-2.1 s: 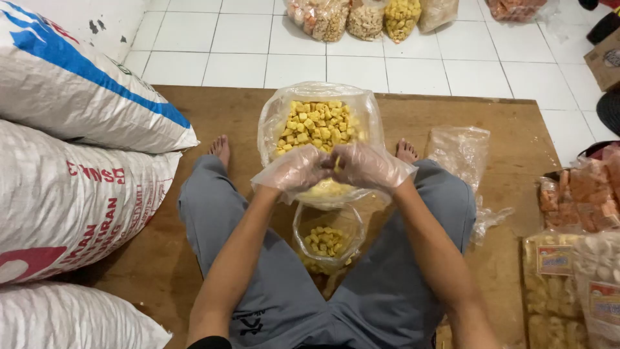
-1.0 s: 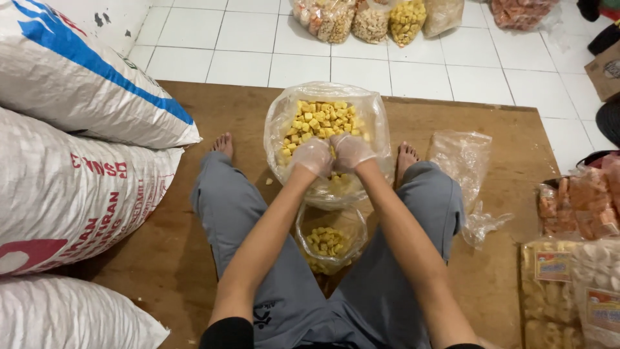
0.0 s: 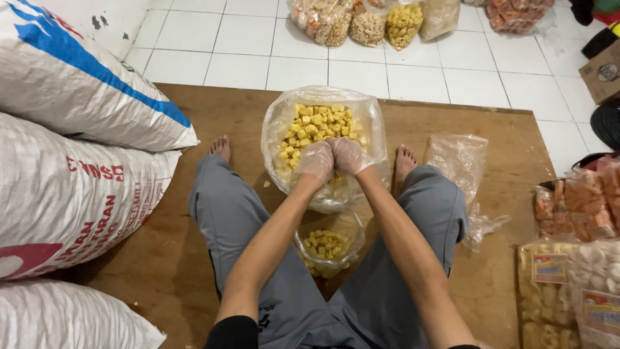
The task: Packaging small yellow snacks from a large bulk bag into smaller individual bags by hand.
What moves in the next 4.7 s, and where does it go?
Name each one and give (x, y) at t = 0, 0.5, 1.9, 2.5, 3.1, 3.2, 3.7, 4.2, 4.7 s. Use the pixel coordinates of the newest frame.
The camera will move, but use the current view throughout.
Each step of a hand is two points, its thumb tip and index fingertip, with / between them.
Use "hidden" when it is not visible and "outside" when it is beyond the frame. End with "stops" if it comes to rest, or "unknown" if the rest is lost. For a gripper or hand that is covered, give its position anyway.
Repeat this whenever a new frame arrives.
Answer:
handful of yellow snack cubes: (331, 148) (326, 154) (341, 201) hidden hidden hidden hidden hidden hidden
handful of yellow snack cubes: hidden hidden hidden hidden (330, 153) (332, 151) (329, 158) (337, 196) hidden
left hand: (325, 153)/(326, 158) (324, 157)/(317, 154) (337, 209)/(330, 208) (314, 175)/(311, 172) (329, 155)/(324, 154) (330, 155)/(324, 152) (328, 165)/(322, 163) (334, 215)/(323, 220) (329, 186)/(314, 177)
right hand: (333, 159)/(324, 150) (326, 159)/(322, 145) (344, 222)/(348, 216) (338, 175)/(337, 159) (328, 162)/(318, 149) (328, 158)/(319, 146) (325, 165)/(316, 148) (342, 221)/(334, 201) (343, 179)/(336, 165)

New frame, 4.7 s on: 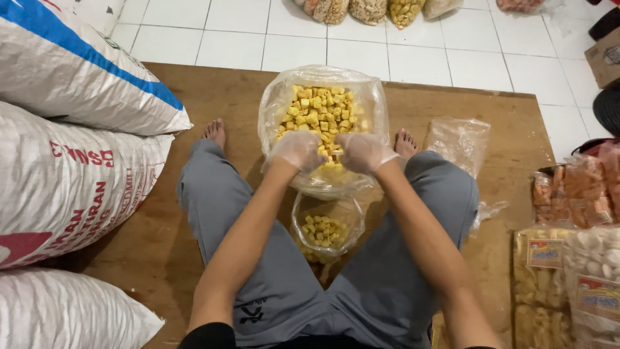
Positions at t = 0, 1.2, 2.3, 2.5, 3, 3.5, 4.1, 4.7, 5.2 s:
handful of yellow snack cubes: hidden hidden hidden hidden (327, 147) (330, 134) (332, 149) hidden hidden
left hand: (325, 170)/(310, 161) (328, 150)/(322, 148) (325, 166)/(317, 163) (328, 149)/(317, 154) (321, 148)/(320, 154) (325, 141)/(320, 131) (331, 161)/(325, 151) (324, 169)/(322, 155) (325, 150)/(322, 152)
right hand: (340, 163)/(333, 148) (327, 142)/(328, 133) (328, 171)/(328, 153) (332, 170)/(332, 158) (327, 161)/(328, 153) (329, 142)/(322, 125) (327, 158)/(336, 152) (337, 164)/(337, 157) (320, 162)/(328, 162)

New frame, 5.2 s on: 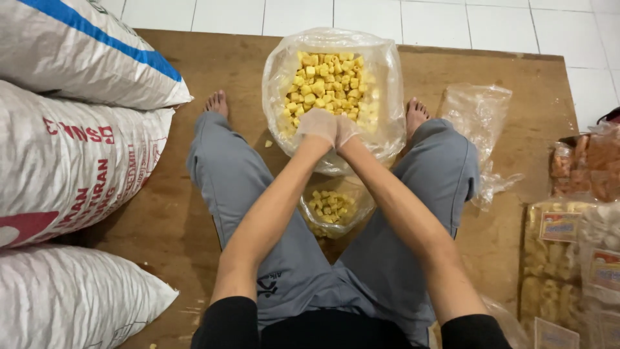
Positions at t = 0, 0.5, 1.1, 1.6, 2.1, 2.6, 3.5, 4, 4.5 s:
handful of yellow snack cubes: hidden (346, 111) (347, 126) (349, 129) hidden hidden hidden hidden hidden
handful of yellow snack cubes: hidden hidden hidden hidden hidden (339, 113) (347, 115) (348, 148) hidden
left hand: (330, 122)/(327, 125) (337, 116)/(347, 113) (345, 124)/(359, 111) (349, 131)/(366, 112) (339, 121)/(352, 112) (330, 115)/(335, 115) (350, 117)/(355, 97) (340, 150)/(356, 133) (342, 130)/(346, 123)
right hand: (325, 136)/(333, 136) (333, 143)/(341, 137) (333, 147)/(337, 134) (354, 140)/(348, 121) (337, 138)/(346, 132) (332, 132)/(342, 130) (345, 134)/(349, 133) (406, 100)/(361, 135) (334, 148)/(343, 127)

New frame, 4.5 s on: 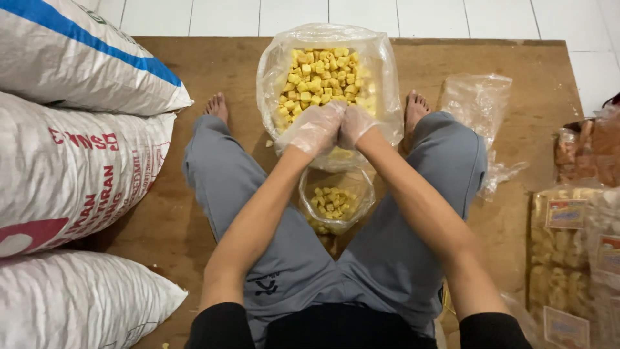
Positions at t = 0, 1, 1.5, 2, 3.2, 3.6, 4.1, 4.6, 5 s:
handful of yellow snack cubes: hidden (340, 110) (342, 134) hidden hidden hidden hidden hidden hidden
handful of yellow snack cubes: hidden hidden hidden hidden (331, 119) (327, 110) (329, 145) hidden hidden
left hand: (337, 123)/(341, 116) (332, 115)/(349, 98) (341, 137)/(358, 120) (328, 119)/(329, 109) (329, 120)/(325, 124) (318, 118)/(320, 117) (331, 153)/(325, 153) (322, 128)/(316, 125) (326, 122)/(330, 119)
right hand: (331, 142)/(339, 121) (335, 142)/(341, 123) (337, 143)/(348, 136) (328, 124)/(337, 123) (329, 134)/(330, 124) (324, 124)/(325, 112) (335, 162)/(333, 149) (343, 112)/(345, 107) (337, 130)/(336, 116)

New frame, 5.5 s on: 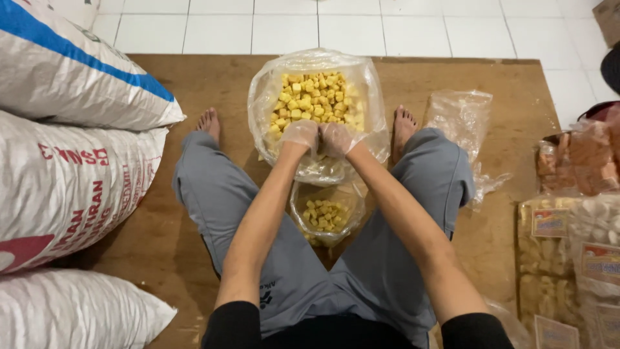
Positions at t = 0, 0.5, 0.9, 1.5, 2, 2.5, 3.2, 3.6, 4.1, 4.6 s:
handful of yellow snack cubes: hidden hidden hidden hidden hidden (320, 138) (322, 139) (325, 132) (332, 159) (330, 152)
left hand: (315, 133)/(315, 138) (315, 132)/(315, 131) (322, 146)/(309, 154) (322, 148)/(313, 141) (315, 135)/(314, 142) (315, 133)/(315, 140) (318, 139)/(319, 146) (324, 137)/(326, 133) (323, 171)/(329, 159) (325, 156)/(329, 149)
right hand: (316, 145)/(317, 136) (311, 142)/(312, 131) (311, 158)/(314, 154) (325, 158)/(325, 144) (322, 162)/(326, 151) (370, 175)/(374, 166) (328, 149)/(333, 142) (326, 145)/(330, 140) (335, 172)/(336, 161) (327, 159)/(330, 154)

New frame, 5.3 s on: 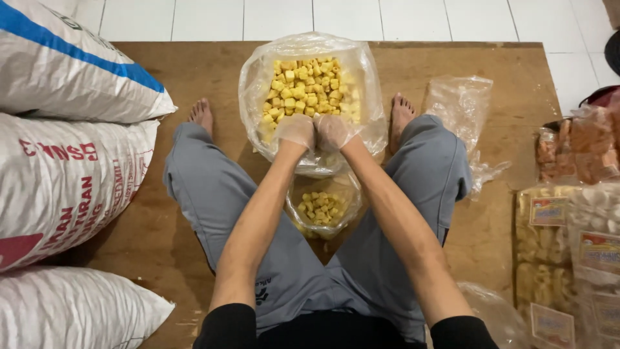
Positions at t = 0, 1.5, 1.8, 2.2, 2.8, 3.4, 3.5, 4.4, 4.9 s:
handful of yellow snack cubes: hidden hidden hidden (319, 119) (321, 97) (326, 145) (327, 155) hidden hidden
left hand: (308, 128)/(309, 133) (302, 141)/(298, 138) (320, 131)/(317, 136) (319, 126)/(316, 132) (319, 101)/(315, 96) (329, 156)/(323, 155) (326, 163)/(323, 160) (305, 127)/(303, 129) (301, 120)/(302, 124)
right hand: (313, 142)/(316, 136) (326, 137)/(324, 132) (317, 128)/(319, 119) (317, 124)/(316, 116) (314, 102)/(321, 96) (329, 158)/(331, 161) (329, 165)/(331, 169) (304, 136)/(304, 137) (306, 136)/(299, 120)

